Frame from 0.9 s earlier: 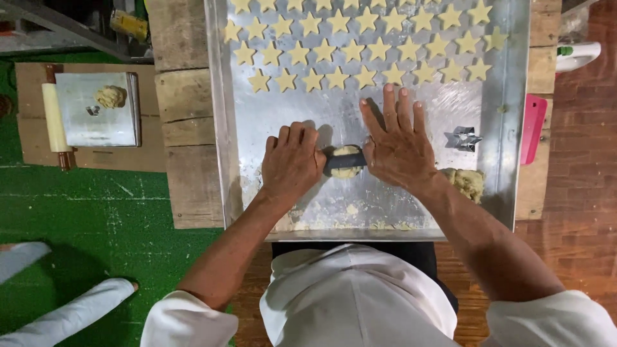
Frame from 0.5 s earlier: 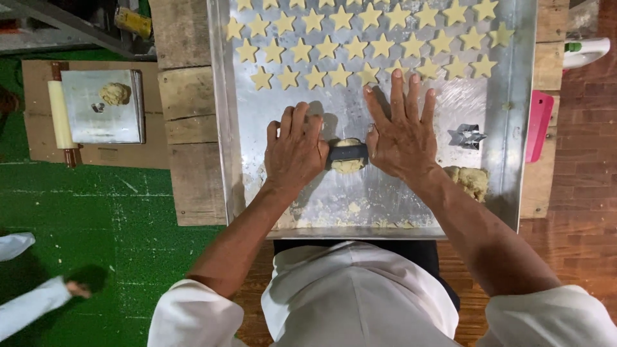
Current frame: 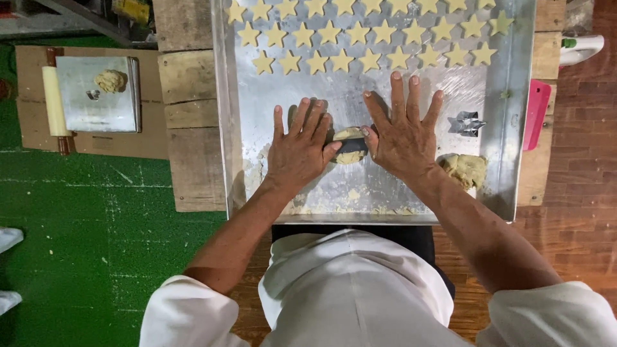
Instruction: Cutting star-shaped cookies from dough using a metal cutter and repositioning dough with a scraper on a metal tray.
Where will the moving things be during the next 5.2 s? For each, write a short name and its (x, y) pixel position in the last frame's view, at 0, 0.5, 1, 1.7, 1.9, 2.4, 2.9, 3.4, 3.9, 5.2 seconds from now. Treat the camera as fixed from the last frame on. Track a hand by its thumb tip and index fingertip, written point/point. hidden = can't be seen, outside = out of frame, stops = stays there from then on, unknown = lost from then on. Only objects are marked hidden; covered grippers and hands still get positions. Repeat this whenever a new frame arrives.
dark grey rolling pin: (351, 146) (349, 152) (351, 162) (348, 139) (347, 132) (348, 134) (351, 151) (353, 162) (354, 164) (351, 169)
small piece of dough: (350, 146) (349, 149) (350, 153) (348, 142) (347, 137) (347, 138) (349, 151) (350, 160) (350, 161) (349, 150)
left hand: (342, 141)/(330, 115) (344, 159)/(330, 131) (339, 168)/(332, 138) (321, 123)/(328, 85) (319, 112)/(326, 72) (320, 113)/(320, 76) (330, 141)/(325, 112) (335, 158)/(329, 127) (338, 164)/(335, 128) (321, 159)/(307, 170)
right hand: (364, 126)/(366, 93) (363, 141)/(370, 104) (364, 162)/(371, 125) (369, 113)/(365, 72) (369, 104)/(366, 61) (364, 107)/(364, 66) (362, 132)/(368, 101) (366, 152)/(377, 116) (368, 159)/(376, 122) (377, 178)/(379, 159)

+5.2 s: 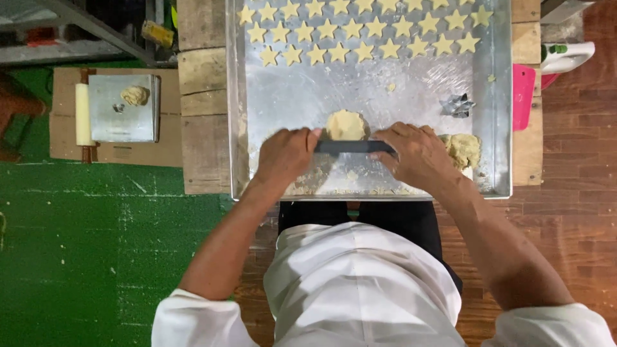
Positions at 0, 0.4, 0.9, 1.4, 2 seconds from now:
dark grey rolling pin: (349, 147) (344, 142) (345, 136) (344, 124) (345, 124)
left hand: (320, 134)/(308, 151) (316, 125)/(303, 139) (308, 118)/(314, 90) (312, 96)/(309, 64) (311, 100)/(309, 67)
right hand: (374, 155)/(375, 138) (373, 126)/(371, 113) (374, 109)/(374, 75) (380, 89)/(375, 46) (369, 79)/(376, 47)

